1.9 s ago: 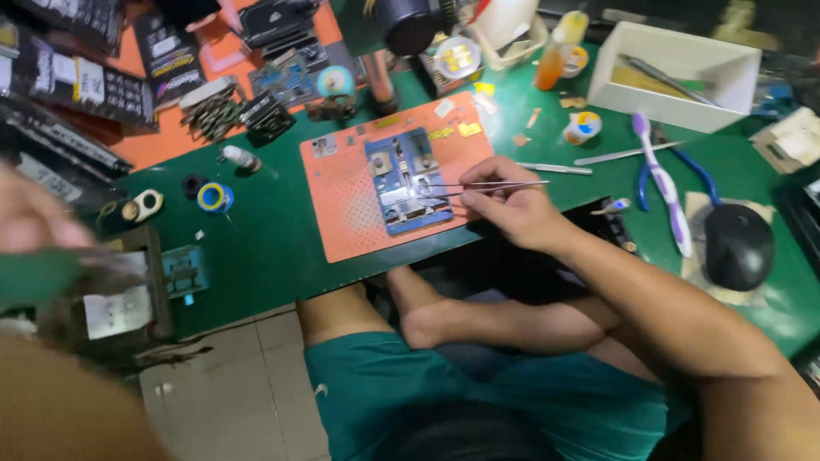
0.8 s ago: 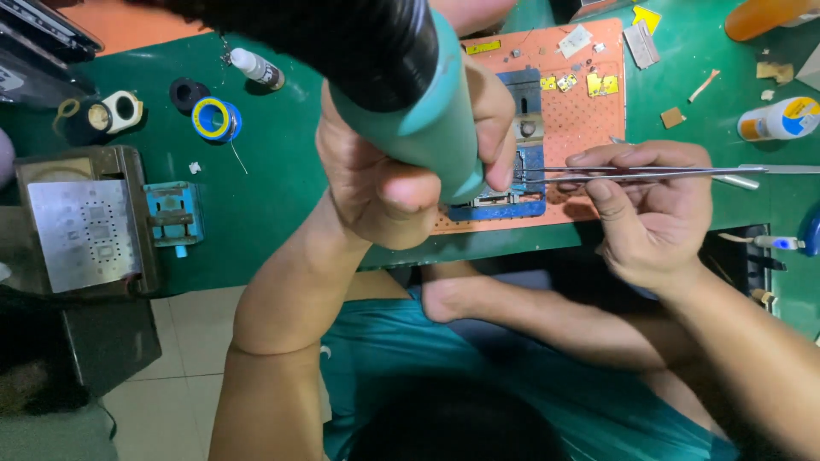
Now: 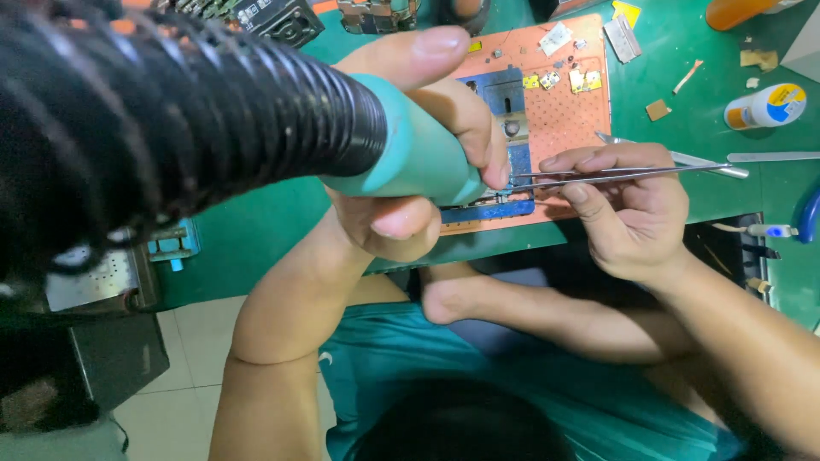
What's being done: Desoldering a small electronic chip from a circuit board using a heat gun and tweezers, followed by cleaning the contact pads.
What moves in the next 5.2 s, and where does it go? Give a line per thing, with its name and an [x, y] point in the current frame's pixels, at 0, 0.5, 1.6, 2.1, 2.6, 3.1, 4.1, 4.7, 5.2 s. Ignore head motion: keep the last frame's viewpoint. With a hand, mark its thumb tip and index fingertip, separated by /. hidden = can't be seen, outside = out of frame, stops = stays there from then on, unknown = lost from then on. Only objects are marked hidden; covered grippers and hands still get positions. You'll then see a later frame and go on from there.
teal heat gun with black hose: [413, 154] [383, 151] [364, 155] [382, 160] [385, 160] [380, 158] [364, 154] [342, 168] [340, 167]
metal tweezers: [615, 175] [605, 182] [598, 184] stops
left hand: [406, 228]/[446, 44] [361, 209]/[445, 97] [345, 216]/[411, 111] [354, 218]/[421, 120] [369, 219]/[430, 132] [360, 217]/[424, 133] [349, 211]/[414, 123] [302, 229]/[384, 129] [307, 232]/[386, 134]
right hand: [574, 189]/[592, 164] [566, 197]/[578, 173] [561, 193]/[567, 180] [561, 193]/[564, 180] [561, 193]/[569, 179] [559, 193]/[566, 177] [555, 198]/[562, 179] [559, 192]/[567, 178] [560, 192]/[567, 178]

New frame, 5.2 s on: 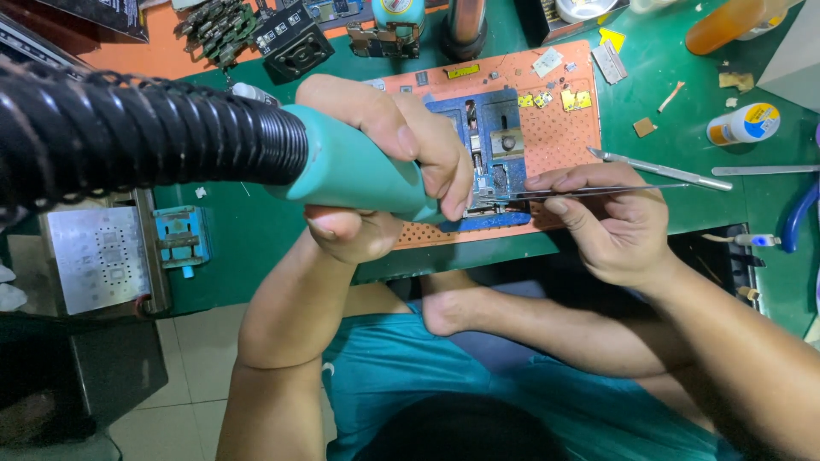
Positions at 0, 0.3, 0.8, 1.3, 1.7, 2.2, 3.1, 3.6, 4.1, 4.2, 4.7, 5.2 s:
teal heat gun with black hose: [359, 169] [358, 168] [361, 169] [358, 171] [378, 175] [388, 177] [372, 173] [382, 175] [380, 177] [367, 175] stops
left hand: [331, 222]/[397, 142] [323, 220]/[392, 143] [328, 219]/[396, 143] [319, 221]/[387, 141] [356, 225]/[415, 149] [372, 222]/[429, 155] [356, 222]/[412, 148] [360, 221]/[417, 145] [366, 227]/[416, 153] [353, 229]/[405, 147] [351, 226]/[413, 154] [351, 230]/[413, 157]

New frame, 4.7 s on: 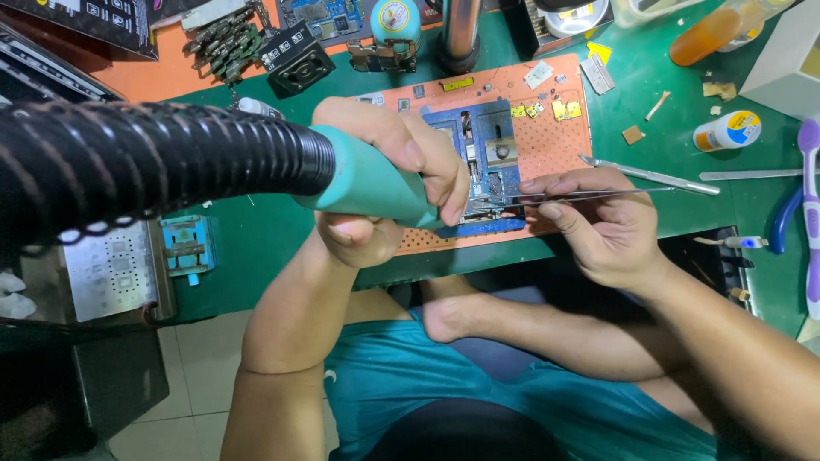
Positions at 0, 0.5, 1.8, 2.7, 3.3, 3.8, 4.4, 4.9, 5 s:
teal heat gun with black hose: [369, 183] [368, 184] [371, 190] [369, 188] [390, 193] stops
metal tweezers: [580, 195] [582, 195] [562, 197] stops
left hand: [352, 226]/[408, 160] [351, 229]/[409, 163] [348, 240]/[413, 155] [350, 233]/[408, 165] [376, 240]/[428, 166] [368, 242]/[420, 162] [375, 248]/[425, 165] [377, 242]/[424, 163] [374, 240]/[422, 161]
right hand: [549, 207]/[552, 194] [550, 210]/[553, 193] [533, 211]/[536, 194] stops

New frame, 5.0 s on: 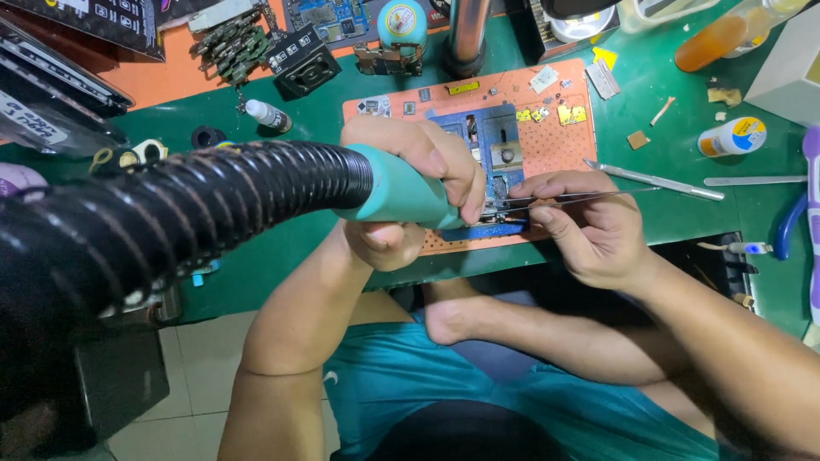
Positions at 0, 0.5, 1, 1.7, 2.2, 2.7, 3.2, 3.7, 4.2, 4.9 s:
teal heat gun with black hose: [402, 193] [405, 193] [406, 189] [397, 185] [410, 192] [404, 190] [424, 192] [420, 197] [420, 198] [404, 191]
left hand: [390, 239]/[437, 161] [394, 243]/[437, 164] [388, 237]/[441, 161] [373, 240]/[426, 153] [393, 241]/[444, 163] [410, 240]/[438, 156] [410, 238]/[460, 164] [419, 241]/[444, 161] [401, 250]/[453, 174] [397, 237]/[429, 158]

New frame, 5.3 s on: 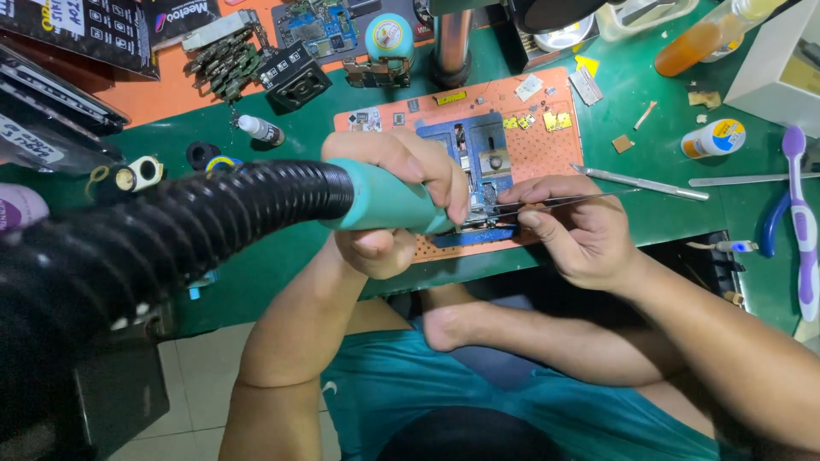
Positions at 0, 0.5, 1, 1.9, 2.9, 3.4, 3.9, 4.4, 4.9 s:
teal heat gun with black hose: [387, 201] [381, 201] [383, 203] [401, 206] [393, 205] [403, 207] [382, 204] [388, 203] [403, 206]
left hand: [384, 246]/[414, 171] [368, 253]/[412, 170] [364, 251]/[414, 174] [391, 252]/[433, 183] [399, 250]/[426, 179] [391, 254]/[432, 180] [372, 249]/[412, 179] [379, 243]/[414, 175] [395, 251]/[430, 179]

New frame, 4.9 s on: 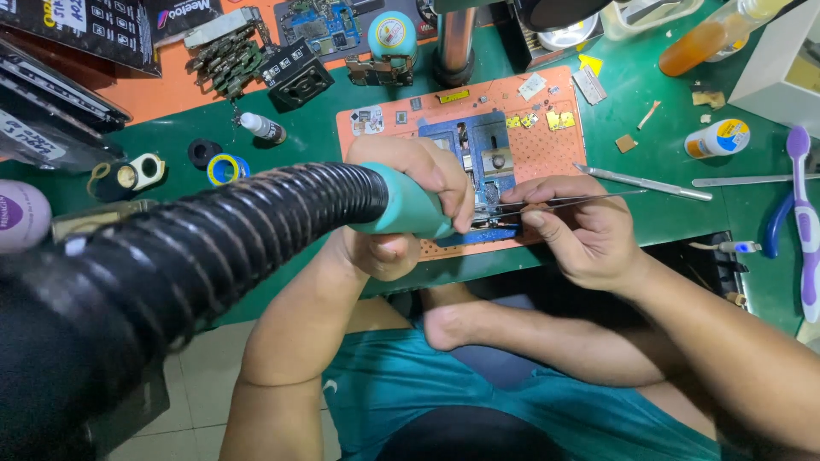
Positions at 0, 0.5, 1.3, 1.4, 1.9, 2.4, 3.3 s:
teal heat gun with black hose: [409, 205] [395, 207] [385, 202] [398, 200] [283, 152] [262, 151] [256, 148]
metal tweezers: [565, 201] [566, 202] [565, 203] [566, 203] [587, 171] [625, 164] [538, 268]
small dark chip: hidden hidden hidden hidden [492, 197] [503, 182] [520, 192]
left hand: [400, 249]/[435, 178] [390, 252]/[424, 177] [380, 242]/[413, 168] [381, 242]/[423, 170] [213, 128]/[311, 152] [192, 117]/[297, 137] [181, 116]/[289, 132]
right hand: [527, 215]/[530, 203] [525, 213]/[532, 203] [526, 214]/[532, 204] [525, 214]/[532, 204] [561, 188]/[567, 170] [595, 175]/[601, 159] [547, 276]/[530, 261]

